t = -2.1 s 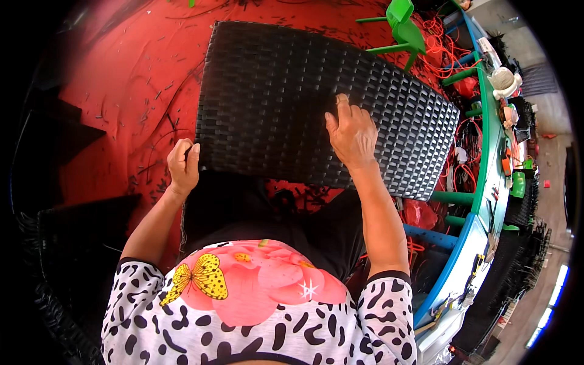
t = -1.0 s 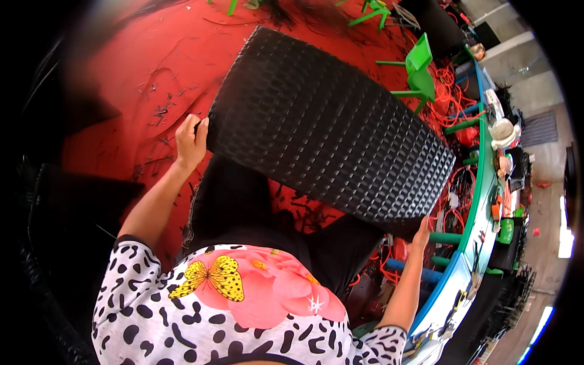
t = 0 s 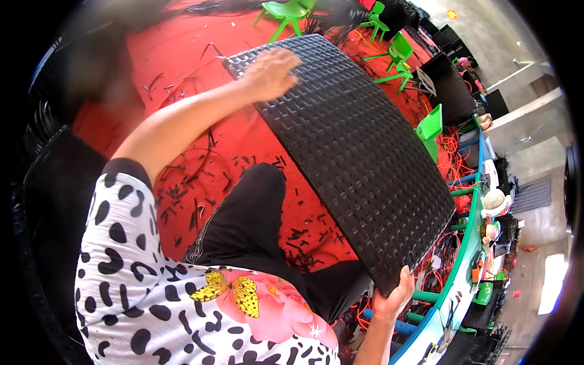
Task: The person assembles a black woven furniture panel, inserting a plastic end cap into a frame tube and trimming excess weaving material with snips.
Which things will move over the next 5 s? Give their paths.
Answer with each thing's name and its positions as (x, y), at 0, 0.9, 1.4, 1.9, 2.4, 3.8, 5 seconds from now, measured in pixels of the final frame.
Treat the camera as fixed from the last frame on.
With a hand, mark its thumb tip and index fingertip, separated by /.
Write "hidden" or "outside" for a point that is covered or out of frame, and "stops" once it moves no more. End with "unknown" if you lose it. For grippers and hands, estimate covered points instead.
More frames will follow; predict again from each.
black woven furniture panel: (358, 151) (364, 118) (365, 113) (366, 110) (371, 112) (365, 94) (352, 155)
left hand: (295, 75)/(298, 55) (336, 66)/(332, 53) (340, 59)/(331, 47) (281, 68)/(291, 45) (278, 50)/(290, 42) (312, 36)/(316, 31) (260, 179)/(294, 147)
right hand: (410, 267)/(406, 252) (397, 216)/(413, 201) (417, 197)/(431, 184) (423, 198)/(437, 202) (468, 192)/(459, 177) (482, 138)/(476, 139) (452, 245)/(449, 235)

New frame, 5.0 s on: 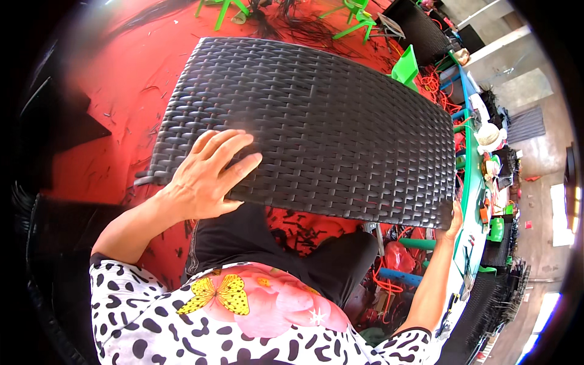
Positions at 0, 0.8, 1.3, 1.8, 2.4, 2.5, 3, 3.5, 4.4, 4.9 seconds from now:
black woven furniture panel: (328, 132) (323, 65) (317, 57) (326, 127) (327, 170) (331, 162) (378, 92) (366, 108) (410, 222) (394, 221)
left hand: (231, 196)/(254, 155) (196, 22)/(194, 11) (205, 16)/(204, 5) (234, 157)/(236, 132) (189, 172)/(208, 167) (200, 158)/(215, 154) (309, 5)/(313, 12) (335, 86)/(341, 73) (363, 252)/(367, 236) (343, 265)/(362, 232)
right hand: (456, 202)/(451, 190) (485, 125)/(482, 114) (484, 113)/(480, 102) (446, 214)/(439, 214) (427, 238)/(421, 237) (423, 241)/(417, 240) (399, 190)/(393, 196) (370, 205)/(372, 208) (421, 245)/(429, 230) (410, 240)/(430, 212)

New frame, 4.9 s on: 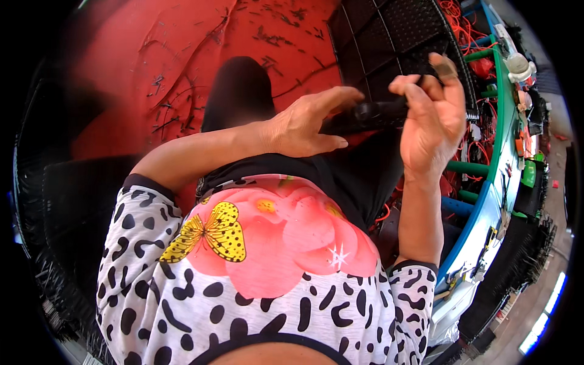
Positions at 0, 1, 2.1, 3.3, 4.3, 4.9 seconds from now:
black woven furniture panel: (388, 68) (391, 81) (382, 21) (398, 66) (367, 28) (384, 20)
left hand: (342, 137)/(358, 94) (363, 144)/(376, 115) (349, 123)/(349, 111) (350, 98)/(356, 92) (331, 72)/(327, 50) (351, 99)/(349, 86)
right hand: (409, 80)/(427, 52) (422, 95)/(428, 82) (350, 112)/(366, 93) (424, 124)/(440, 110) (442, 13)/(445, 11) (426, 0)/(439, 9)

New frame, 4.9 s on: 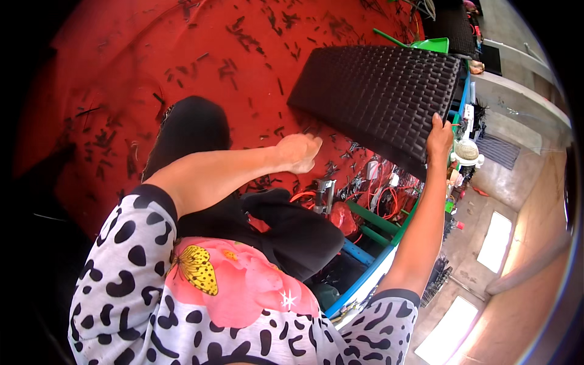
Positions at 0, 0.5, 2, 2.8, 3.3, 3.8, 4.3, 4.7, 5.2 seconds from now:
black woven furniture panel: (383, 99) (386, 94) (381, 157) (372, 160) (369, 163) (370, 164) (371, 166) stops
left hand: (310, 165)/(313, 148) (310, 195)/(310, 182) (331, 175)/(343, 145) (325, 163)/(341, 146) (321, 167)/(340, 150) (324, 172)/(342, 155) stops
right hand: (437, 114)/(439, 122) (449, 97)/(445, 102) (361, 233)/(373, 225) (335, 246)/(345, 235) (332, 248)/(342, 239) (335, 250)/(344, 240) (335, 252)/(343, 244) stops

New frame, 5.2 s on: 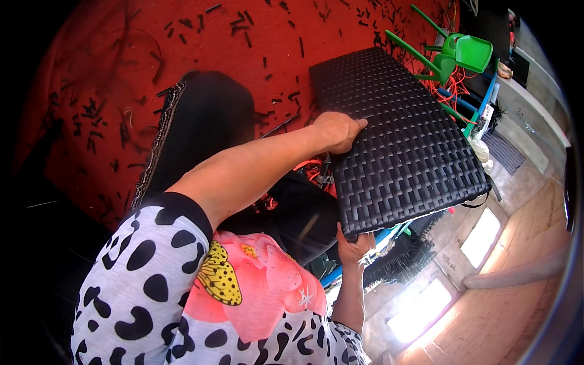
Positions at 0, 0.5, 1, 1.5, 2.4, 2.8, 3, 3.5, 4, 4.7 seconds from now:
black woven furniture panel: (395, 139) (394, 139) (395, 138) (396, 139) (403, 149) (399, 146) stops
left hand: (345, 133)/(364, 118) (344, 134)/(363, 117) (345, 132)/(363, 117) (345, 132)/(366, 117) (344, 134)/(365, 120) (346, 137)/(365, 122) (378, 138)/(374, 111) (379, 163)/(370, 127) (373, 161)/(363, 127) (371, 160)/(363, 126)
right hand: (341, 222)/(353, 213) (340, 225)/(351, 214) (342, 221)/(354, 213) (343, 220)/(356, 212) (345, 219)/(358, 209) (346, 219)/(359, 210) (348, 218)/(362, 209) (350, 215)/(364, 207) (350, 212)/(365, 203) (354, 216)/(367, 207)

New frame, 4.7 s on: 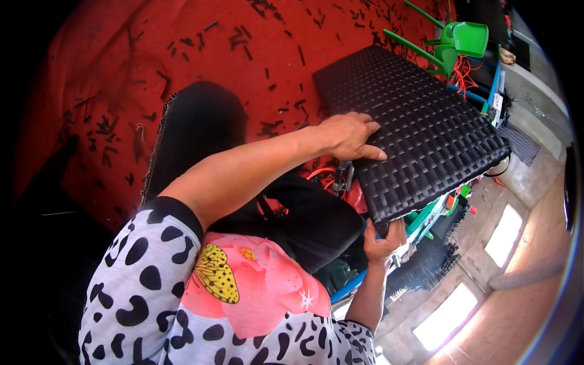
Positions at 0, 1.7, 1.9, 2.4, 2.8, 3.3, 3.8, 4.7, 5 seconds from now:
black woven furniture panel: (411, 135) (403, 109) (381, 84) (323, 2) outside outside outside hidden hidden
right hand: (372, 218)/(385, 207) (334, 195)/(355, 188) (332, 173)/(350, 156) (429, 161)/(437, 157) (552, 113)/(534, 69) unknown

